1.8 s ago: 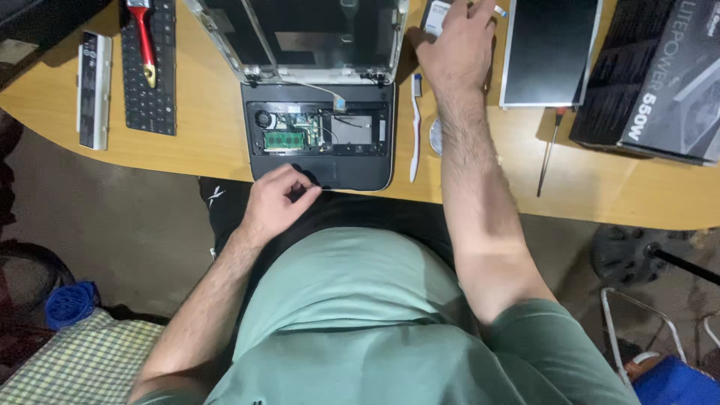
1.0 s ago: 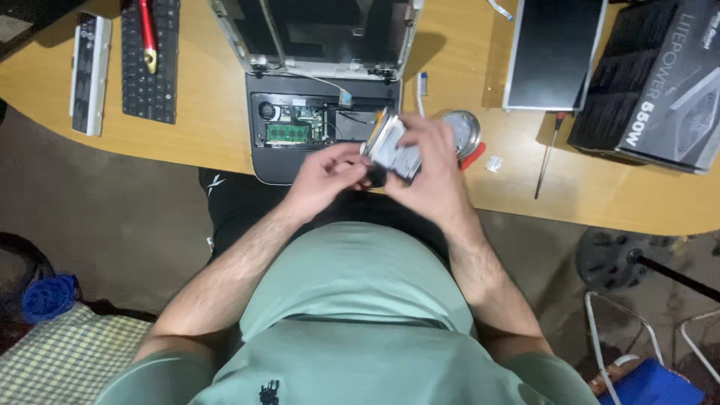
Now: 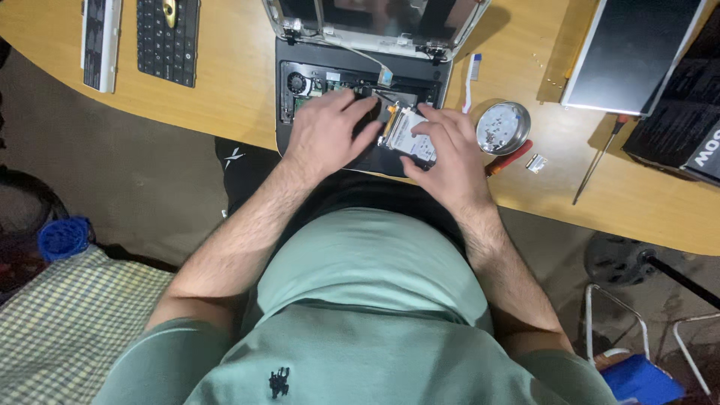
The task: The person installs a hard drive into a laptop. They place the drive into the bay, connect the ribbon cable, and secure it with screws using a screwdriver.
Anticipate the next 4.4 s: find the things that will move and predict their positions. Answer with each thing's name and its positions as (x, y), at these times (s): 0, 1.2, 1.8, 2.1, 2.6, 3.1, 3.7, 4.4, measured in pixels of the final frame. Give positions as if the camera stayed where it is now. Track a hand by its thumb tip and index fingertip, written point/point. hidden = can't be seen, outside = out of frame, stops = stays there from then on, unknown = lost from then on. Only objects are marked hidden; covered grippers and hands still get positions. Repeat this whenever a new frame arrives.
left hand: (377, 122)/(375, 104) (350, 82)/(342, 90) (349, 85)/(344, 75) (349, 92)/(346, 89) (348, 108)/(351, 86) (348, 112)/(351, 86) (347, 112)/(347, 86) (358, 129)/(349, 127)

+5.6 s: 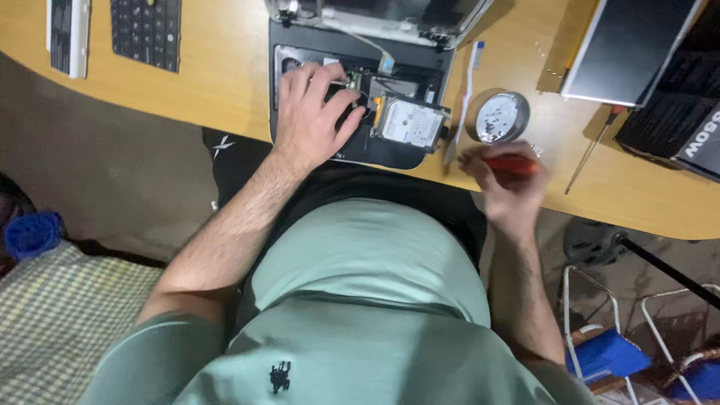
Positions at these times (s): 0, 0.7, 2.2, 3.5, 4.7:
screwdriver with thick red-orange handle: (504, 163) (419, 85) (387, 77) stops
left hand: (361, 104)/(354, 93) (365, 123)/(348, 104) (345, 101)/(345, 73) stops
right hand: (471, 160)/(481, 154) (409, 91)/(407, 72) (373, 71)/(376, 70) (374, 79)/(374, 76) (374, 74)/(377, 70)

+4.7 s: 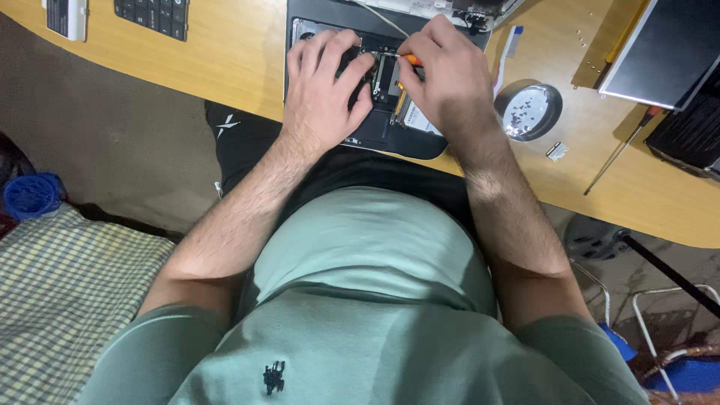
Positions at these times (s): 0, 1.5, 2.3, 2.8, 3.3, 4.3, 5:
screwdriver with thick red-orange handle: (414, 61) (414, 62) (413, 64) (412, 64) (418, 61) (486, 69) (541, 24)
right hand: (401, 57)/(405, 53) (404, 60)/(403, 55) (403, 62)/(404, 59) (403, 61)/(402, 60) (407, 59)/(406, 54) (476, 66)/(472, 50) (535, 22)/(546, 9)

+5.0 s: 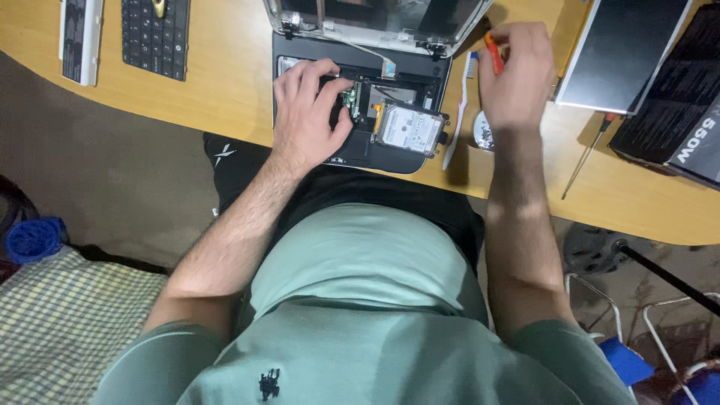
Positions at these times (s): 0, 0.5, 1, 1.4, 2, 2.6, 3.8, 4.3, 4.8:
silver laptop hard drive with white label: (408, 129) (403, 127) (387, 106) stops
right hand: (489, 49)/(496, 37) (395, 153)/(395, 119) (382, 135)/(377, 103) (385, 140)/(378, 104) (385, 131)/(391, 120) (393, 127)/(398, 124) (422, 102)/(433, 117) (437, 101)/(431, 111) (430, 100)/(423, 97)

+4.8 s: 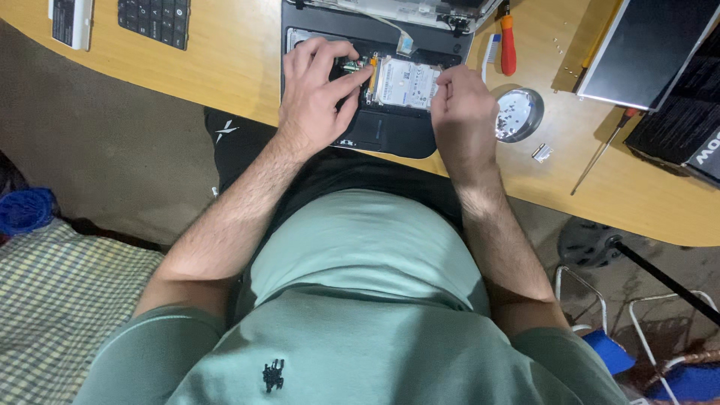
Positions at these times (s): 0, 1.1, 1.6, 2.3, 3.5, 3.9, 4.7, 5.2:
left hand: (351, 85)/(369, 70) (352, 83)/(372, 71) (351, 83)/(370, 71) (351, 85)/(371, 68) (354, 84)/(370, 73) (356, 85)/(364, 75) (352, 92)/(382, 78) (380, 105)/(387, 87)
right hand: (447, 86)/(440, 82) (457, 88)/(439, 84) (451, 89)/(433, 81) (433, 88)/(456, 65) (429, 83)/(448, 67) (440, 85)/(454, 60) (439, 81)/(442, 64) (413, 101)/(414, 66)

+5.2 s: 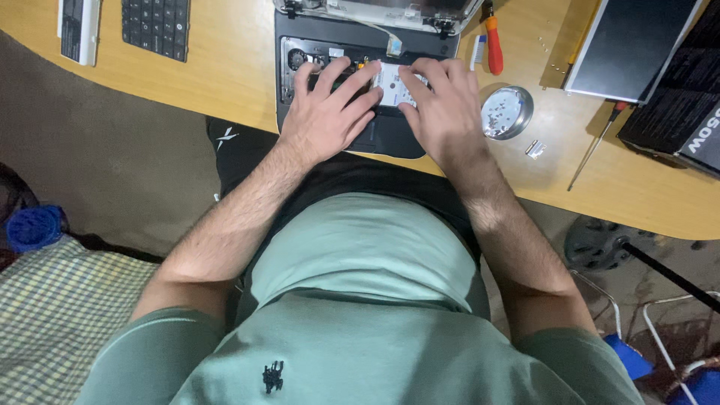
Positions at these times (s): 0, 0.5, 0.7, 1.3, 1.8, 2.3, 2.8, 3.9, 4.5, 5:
left hand: (371, 109)/(376, 91) (360, 90)/(380, 61) (364, 84)/(378, 56) (369, 82)/(376, 58) (368, 85)/(372, 81) (367, 120)/(369, 111) (358, 119)/(355, 99) (351, 94)/(353, 82) (352, 95)/(351, 83) (354, 96)/(353, 69)
right hand: (403, 104)/(402, 70) (400, 106)/(400, 62) (401, 106)/(400, 62) (403, 102)/(401, 62) (410, 81)/(402, 61) (400, 106)/(401, 60) (384, 111)/(373, 88) (360, 75)/(363, 61) (367, 68)/(363, 69) (367, 68)/(364, 68)

